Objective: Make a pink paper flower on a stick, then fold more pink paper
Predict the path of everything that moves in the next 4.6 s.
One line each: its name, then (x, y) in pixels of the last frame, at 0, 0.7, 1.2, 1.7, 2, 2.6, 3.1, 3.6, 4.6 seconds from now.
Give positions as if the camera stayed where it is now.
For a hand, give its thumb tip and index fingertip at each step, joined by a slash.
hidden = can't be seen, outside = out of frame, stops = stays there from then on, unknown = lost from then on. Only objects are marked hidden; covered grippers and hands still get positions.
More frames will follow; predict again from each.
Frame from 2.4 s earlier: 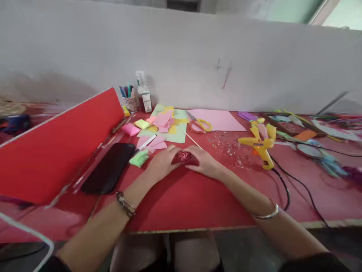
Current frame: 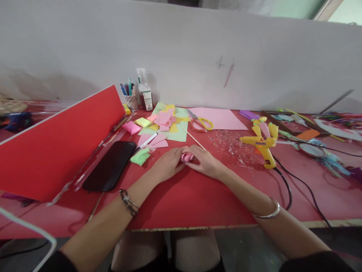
pink paper flower bud: (187, 157) (185, 161) (184, 161) (187, 158) (187, 158) (183, 161) (183, 161) (183, 162) (175, 162)
left hand: (185, 163)/(188, 154) (190, 173)/(191, 156) (189, 164)/(191, 161) (187, 157)/(191, 156) (184, 153)/(187, 159) (191, 173)/(192, 151) (188, 173)/(188, 140) (186, 171)/(192, 152) (184, 160)/(182, 157)
right hand: (185, 162)/(181, 156) (184, 166)/(179, 154) (184, 171)/(177, 158) (185, 164)/(182, 153) (186, 162)/(183, 153) (184, 166)/(180, 157) (185, 167)/(180, 158) (184, 167)/(180, 162) (185, 168)/(182, 147)

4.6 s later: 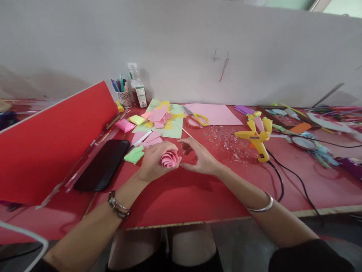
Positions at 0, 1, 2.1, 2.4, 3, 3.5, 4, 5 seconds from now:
pink paper flower bud: (169, 159) (152, 137) (163, 143) (171, 150) (180, 158) stops
left hand: (178, 157)/(176, 154) (164, 136)/(160, 137) (172, 145)/(167, 144) (174, 155)/(169, 150) (152, 139)/(151, 135) (160, 140)/(155, 134) (155, 137)/(152, 136) (167, 145)/(167, 139)
right hand: (180, 165)/(176, 143) (180, 165)/(174, 151) (184, 157)/(180, 149) (188, 153)/(184, 150) (188, 154)/(183, 150) (190, 154)/(183, 150) (192, 161)/(186, 156) (254, 151)/(254, 151)

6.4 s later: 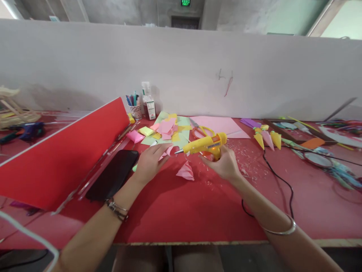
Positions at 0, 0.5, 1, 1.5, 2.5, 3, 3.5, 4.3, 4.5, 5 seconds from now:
left hand: (170, 153)/(172, 145) (169, 153)/(174, 145) (168, 153)/(175, 144) (167, 153)/(174, 144) (169, 154)/(174, 145) (171, 155)/(173, 148) (173, 156)/(172, 150) (174, 159)/(172, 157) (174, 159)/(172, 158) (174, 158)/(172, 155)
right hand: (201, 155)/(211, 155) (202, 157)/(205, 155) (203, 157)/(203, 150) (206, 156)/(204, 148) (209, 155)/(206, 146) (209, 153)/(208, 143) (211, 153)/(210, 148) (209, 154)/(210, 148) (209, 154)/(209, 148) (204, 153)/(210, 145)

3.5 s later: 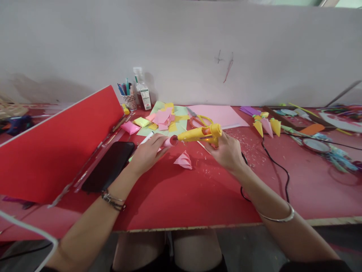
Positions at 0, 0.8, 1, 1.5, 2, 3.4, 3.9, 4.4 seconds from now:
yellow hot glue gun: (203, 134) (202, 135) (203, 135) (205, 134) (204, 134) (198, 142) stops
pink paper petal: (170, 141) (170, 143) (170, 143) (170, 143) (169, 141) (161, 148) stops
left hand: (169, 146)/(169, 140) (171, 149)/(169, 147) (171, 149)/(169, 149) (170, 147)/(169, 145) (170, 146)/(166, 141) (165, 153)/(161, 147) (165, 151)/(161, 146) (166, 149)/(160, 147)
right hand: (208, 142)/(208, 136) (207, 142)/(207, 137) (207, 143)/(207, 137) (202, 141)/(208, 134) (202, 141)/(208, 134) (197, 146)/(204, 142) (202, 146)/(203, 141) (203, 146)/(203, 141)

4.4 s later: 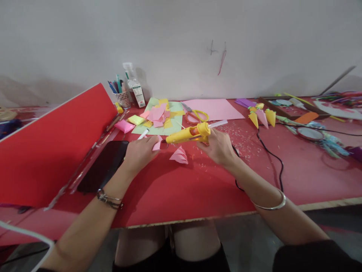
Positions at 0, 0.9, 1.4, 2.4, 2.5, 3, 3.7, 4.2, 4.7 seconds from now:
left hand: (161, 145)/(156, 144) (158, 142)/(154, 145) (158, 143)/(152, 145) (155, 139)/(152, 143) stops
right hand: (198, 140)/(198, 135) (199, 140)/(197, 135) (199, 141)/(196, 134) (199, 142)/(194, 133) (199, 142)/(194, 133) (192, 144)/(192, 132) (197, 143)/(194, 131) stops

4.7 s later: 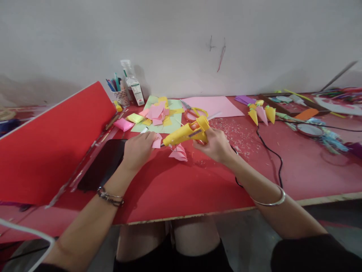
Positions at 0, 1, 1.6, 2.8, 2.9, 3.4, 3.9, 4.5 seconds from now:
pink paper flower bud: (179, 153) (179, 153) (179, 153) (179, 153) (179, 153) (179, 146) (183, 139) (176, 146)
yellow hot glue gun: (190, 132) (195, 126) (216, 110) (259, 133) stops
pink paper petal: (157, 141) (154, 140) (154, 137) (158, 137) (158, 137) (160, 138) (157, 139) (164, 145)
left hand: (154, 139)/(154, 142) (157, 138)/(150, 141) (152, 138)/(148, 138) (158, 141)/(153, 139) (159, 141)/(153, 139) (158, 143)/(156, 139) (161, 150)/(159, 146) (177, 157)/(168, 131)
right hand: (196, 141)/(192, 130) (198, 134)/(197, 122) (211, 122)/(218, 116) (246, 153)/(251, 150) (216, 158)/(219, 145) (183, 150)/(184, 150) (187, 146)/(184, 146) (183, 151)/(177, 145)

